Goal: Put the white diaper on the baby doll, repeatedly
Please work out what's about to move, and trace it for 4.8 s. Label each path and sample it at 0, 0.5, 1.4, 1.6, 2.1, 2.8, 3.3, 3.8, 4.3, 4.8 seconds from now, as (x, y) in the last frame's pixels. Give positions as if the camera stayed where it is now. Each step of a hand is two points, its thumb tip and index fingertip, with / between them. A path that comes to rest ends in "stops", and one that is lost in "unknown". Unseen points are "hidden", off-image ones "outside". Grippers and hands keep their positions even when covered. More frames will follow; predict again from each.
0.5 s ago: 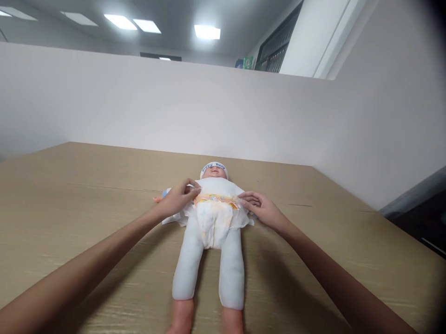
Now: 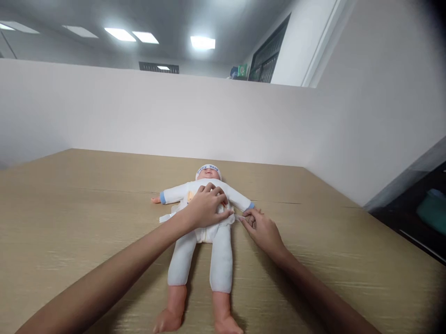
white diaper: (206, 224) (206, 224) (206, 217) (204, 215) (200, 217) (203, 216) (205, 217) (197, 217) (205, 219) (205, 217)
left hand: (233, 210)/(228, 205) (232, 216)/(227, 202) (216, 210)/(217, 190) (184, 201)/(184, 197) (174, 205)/(164, 214) (195, 186)/(191, 197) (194, 191)/(191, 195) (197, 231)/(196, 235) (204, 238)/(189, 240) (198, 237)/(196, 235)
right hand: (242, 217)/(244, 219) (241, 219)/(247, 224) (223, 210)/(220, 201) (227, 215)/(218, 200) (189, 205)/(186, 201) (192, 196)/(188, 187) (199, 192)/(193, 187) (210, 212)/(199, 204) (215, 242)/(217, 245) (212, 246)/(210, 243)

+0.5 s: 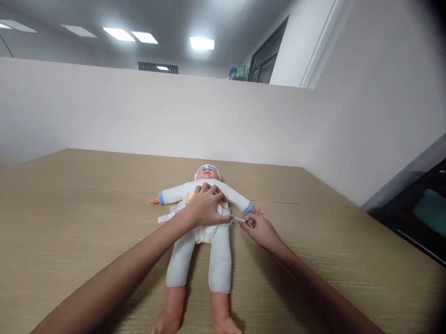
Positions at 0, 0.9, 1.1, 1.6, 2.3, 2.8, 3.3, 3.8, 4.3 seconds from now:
white diaper: (205, 225) (205, 218) (203, 216) (199, 218) (202, 217) (204, 218) (196, 217) (204, 219) (204, 218)
left hand: (231, 217)/(226, 203) (215, 211)/(216, 190) (183, 202)/(183, 198) (172, 206)/(163, 215) (194, 187)/(190, 197) (193, 192)/(190, 196) (196, 232)/(195, 236) (203, 239)/(188, 241) (197, 238)/(194, 236)
right hand: (240, 220)/(246, 225) (222, 211)/(219, 201) (226, 216)/(217, 201) (188, 206)/(185, 202) (191, 197)/(187, 188) (198, 193)/(192, 188) (208, 213)/(198, 205) (214, 243)/(216, 245) (210, 247)/(209, 244)

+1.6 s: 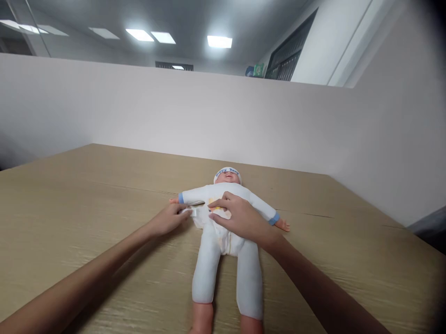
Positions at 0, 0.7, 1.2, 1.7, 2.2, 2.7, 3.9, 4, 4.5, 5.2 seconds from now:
left hand: (194, 211)/(184, 219) (219, 193)/(214, 203) (216, 197)/(211, 201) (226, 246)/(223, 250) (229, 251)/(213, 252) (223, 250)/(219, 247) (224, 247)/(220, 240) (225, 246)/(222, 238) (222, 236)/(219, 234) (198, 225)/(198, 219)
right hand: (212, 213)/(209, 208) (216, 204)/(211, 193) (222, 199)/(215, 193) (237, 224)/(225, 214) (240, 257)/(242, 260) (236, 262)/(235, 257) (241, 250)/(242, 246) (240, 251)/(241, 247) (244, 245)/(242, 248) (264, 248)/(264, 230)

